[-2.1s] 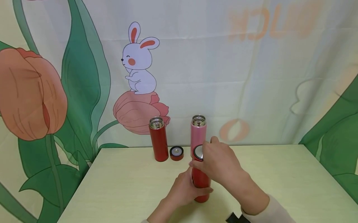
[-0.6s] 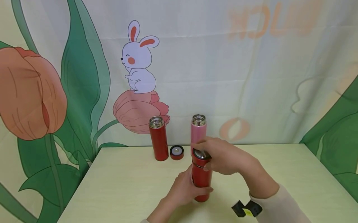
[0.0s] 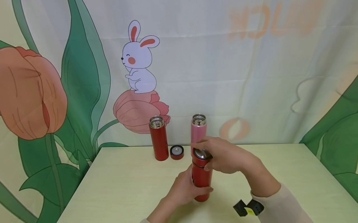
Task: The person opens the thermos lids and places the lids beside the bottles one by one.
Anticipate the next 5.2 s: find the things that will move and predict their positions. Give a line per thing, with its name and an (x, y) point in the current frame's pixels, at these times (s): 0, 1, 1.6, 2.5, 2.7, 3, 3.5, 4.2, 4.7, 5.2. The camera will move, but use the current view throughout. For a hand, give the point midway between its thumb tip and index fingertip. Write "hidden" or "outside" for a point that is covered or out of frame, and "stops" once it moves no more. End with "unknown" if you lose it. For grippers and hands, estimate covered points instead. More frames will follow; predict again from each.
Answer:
red thermos bottle: (202, 180) (202, 179) (202, 177) (202, 177) (202, 177) (201, 177) (202, 177) (202, 177) (201, 176) (193, 172)
red thermos lid: (202, 157) (205, 149) (215, 150) (221, 163) (220, 166) (220, 168) (219, 171) stops
right hand: (193, 151) (192, 146) (201, 145) (206, 156) (206, 158) (206, 161) stops

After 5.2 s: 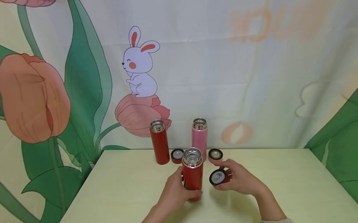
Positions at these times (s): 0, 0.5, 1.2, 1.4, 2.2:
red thermos bottle: (193, 176) (184, 173) (171, 169) (167, 167) (158, 164)
red thermos lid: (219, 178) (216, 179) (203, 180) (197, 179) (181, 178)
left hand: (191, 171) (184, 168) (172, 164) (168, 162) (160, 159)
right hand: (205, 167) (204, 170) (193, 172) (188, 172) (175, 171)

